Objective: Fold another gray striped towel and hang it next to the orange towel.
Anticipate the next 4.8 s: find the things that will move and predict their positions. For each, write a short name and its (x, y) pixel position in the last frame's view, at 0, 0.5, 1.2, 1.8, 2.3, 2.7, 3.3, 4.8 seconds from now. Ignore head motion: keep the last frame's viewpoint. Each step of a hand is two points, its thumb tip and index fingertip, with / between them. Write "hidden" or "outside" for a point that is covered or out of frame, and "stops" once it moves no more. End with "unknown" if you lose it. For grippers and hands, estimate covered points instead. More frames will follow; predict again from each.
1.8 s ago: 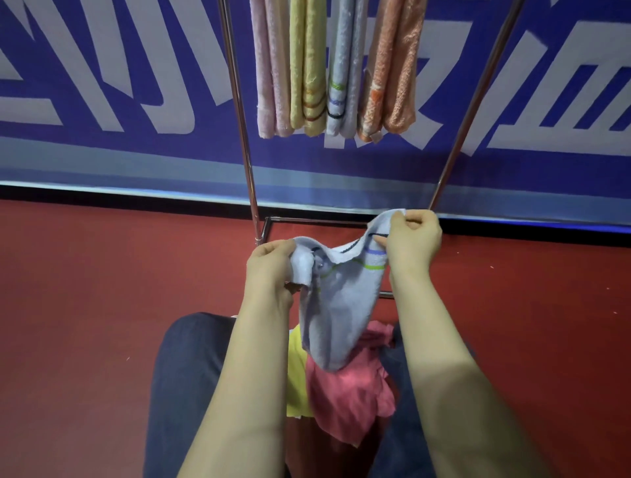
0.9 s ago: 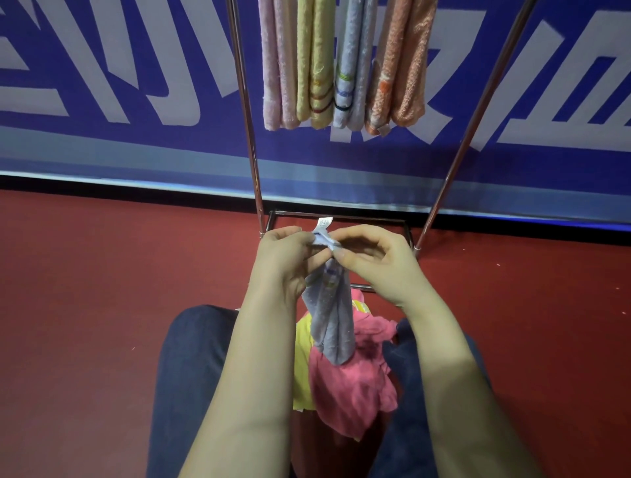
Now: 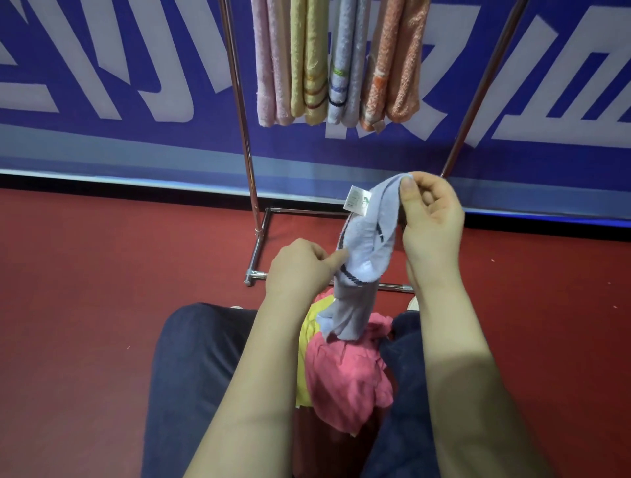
gray striped towel: (359, 266) (362, 273) (366, 280) (363, 283) (354, 278) (349, 251) (351, 143) (342, 201)
left hand: (343, 251)/(325, 278) (373, 215)/(369, 206) (318, 252)/(328, 243) (327, 247)/(330, 239) (312, 226)/(308, 221) (300, 162)/(300, 162) outside outside
right hand: (405, 182)/(404, 179) (389, 185)/(388, 183) (427, 193)/(429, 192) (422, 208)/(423, 202) (415, 208)/(422, 200) (421, 167)/(429, 163) outside outside

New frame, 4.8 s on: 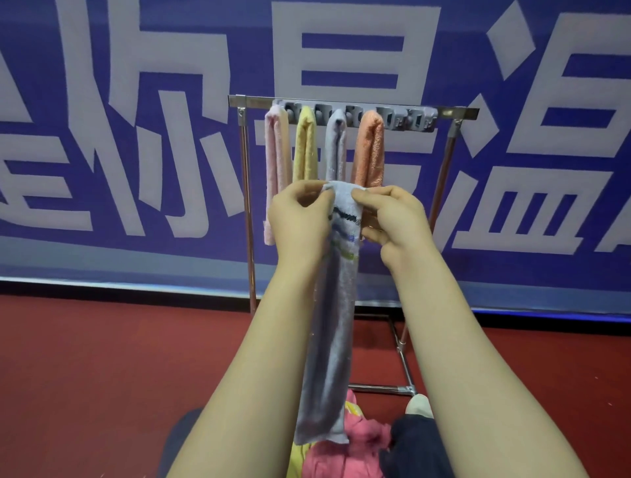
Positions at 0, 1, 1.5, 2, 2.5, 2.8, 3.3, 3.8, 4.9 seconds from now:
gray striped towel: (332, 310) (328, 332) (322, 303) (341, 318) (379, 289) (387, 278) (330, 266) (325, 322) (340, 298)
left hand: (326, 190)/(329, 185) (338, 211)/(333, 191) (326, 202)/(323, 179) (337, 198)/(328, 181) (365, 288)/(364, 277) (368, 300)/(362, 293) (330, 249)/(333, 247) (318, 234)/(315, 231) (311, 266)/(337, 263)
right hand: (352, 195)/(363, 194) (389, 175)/(337, 201) (349, 210)/(349, 200) (357, 194)/(360, 181) (399, 171)/(402, 162) (435, 162)/(441, 155) (443, 252)/(440, 253) (330, 283)/(328, 270) (350, 268)/(333, 269)

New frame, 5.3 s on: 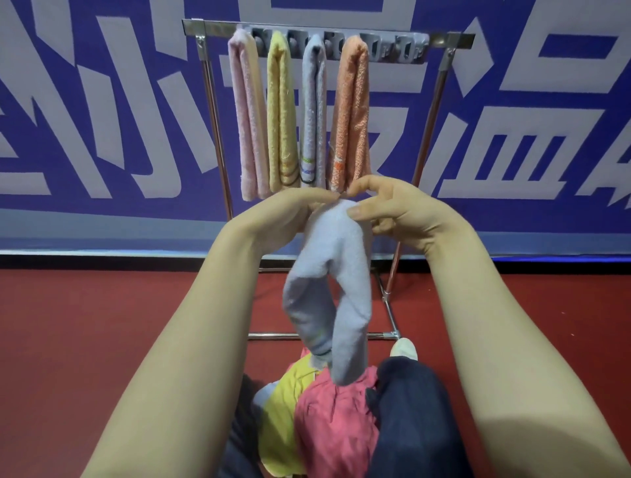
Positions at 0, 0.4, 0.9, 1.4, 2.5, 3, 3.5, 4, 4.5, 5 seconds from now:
gray striped towel: (335, 256) (345, 223) (369, 146) (385, 130) (394, 99) (387, 108) (384, 112) (385, 111) stops
left hand: (337, 201)/(353, 212) (346, 152)/(350, 169) (353, 86)/(372, 113) (387, 59)/(402, 72) unknown
right hand: (345, 218)/(344, 200) (358, 198)/(342, 206) (381, 96)/(357, 100) (413, 55)/(402, 57) (403, 32)/(391, 39) (390, 55)/(380, 57) (395, 61)/(388, 75) (403, 79)/(400, 46) (413, 59)/(402, 60) (412, 78)/(403, 81)

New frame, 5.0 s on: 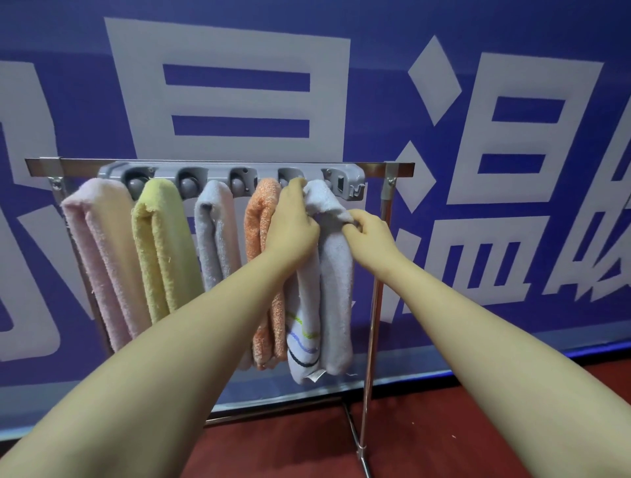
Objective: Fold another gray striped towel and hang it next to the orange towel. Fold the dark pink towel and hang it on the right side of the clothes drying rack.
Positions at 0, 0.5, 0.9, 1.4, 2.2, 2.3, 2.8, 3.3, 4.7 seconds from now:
gray striped towel: (323, 281) (323, 282) (317, 284) (321, 265) (322, 290) stops
left hand: (304, 216)/(307, 184) (315, 197)/(315, 188) (313, 198)/(314, 202) (303, 288)/(319, 299) (254, 460)/(253, 460) outside outside outside outside
right hand: (351, 227)/(338, 233) (345, 225)/(333, 234) (334, 232)/(332, 252) (343, 278)/(315, 303) (310, 439)/(310, 443) outside outside outside outside

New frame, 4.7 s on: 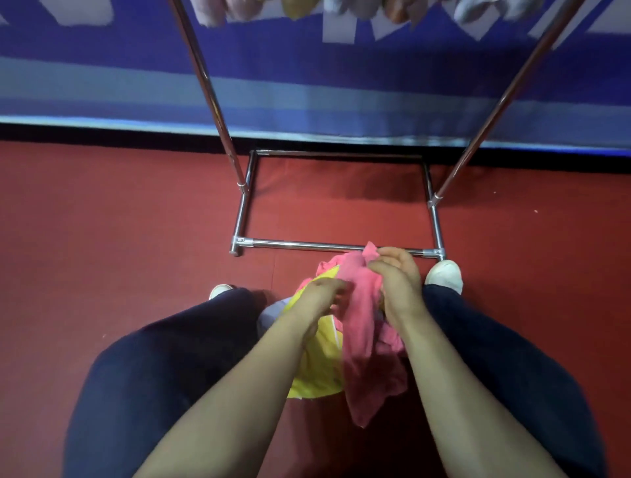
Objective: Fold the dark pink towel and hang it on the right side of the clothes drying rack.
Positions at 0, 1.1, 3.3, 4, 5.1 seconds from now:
dark pink towel: (367, 330) (348, 475) outside outside outside
left hand: (350, 286)/(353, 287) (302, 358)/(305, 369) (330, 383)/(294, 368) (404, 440)/(390, 458) outside
right hand: (367, 266)/(377, 252) (394, 349)/(436, 316) outside (551, 346)/(561, 321) (359, 386)/(356, 418)

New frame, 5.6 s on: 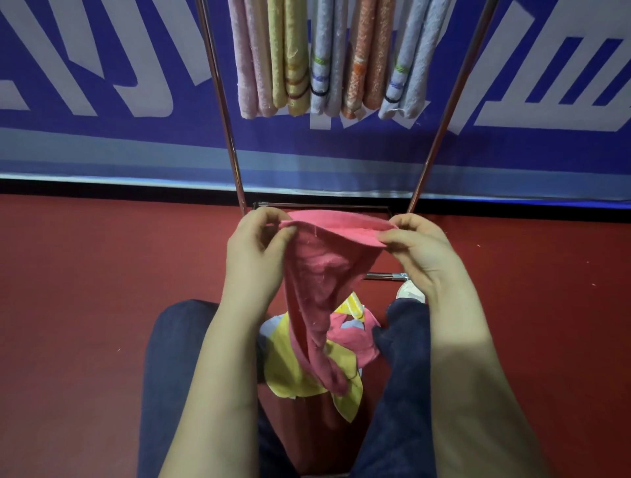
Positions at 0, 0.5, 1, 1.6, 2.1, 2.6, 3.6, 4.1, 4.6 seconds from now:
dark pink towel: (320, 276) (324, 276) (321, 274) (344, 170) (330, 154) (337, 220) (328, 229) (316, 267) (327, 251)
left hand: (291, 227)/(295, 226) (285, 225)/(290, 213) (278, 218)/(275, 203) outside outside outside (275, 27)/(272, 29) (334, 87)/(329, 79) (345, 133)/(339, 98)
right hand: (376, 240)/(386, 227) (402, 230)/(401, 220) (392, 222)/(392, 214) (453, 32)/(457, 4) outside outside (405, 35)/(392, 57) (345, 93)/(329, 87) (431, 42)/(329, 113)

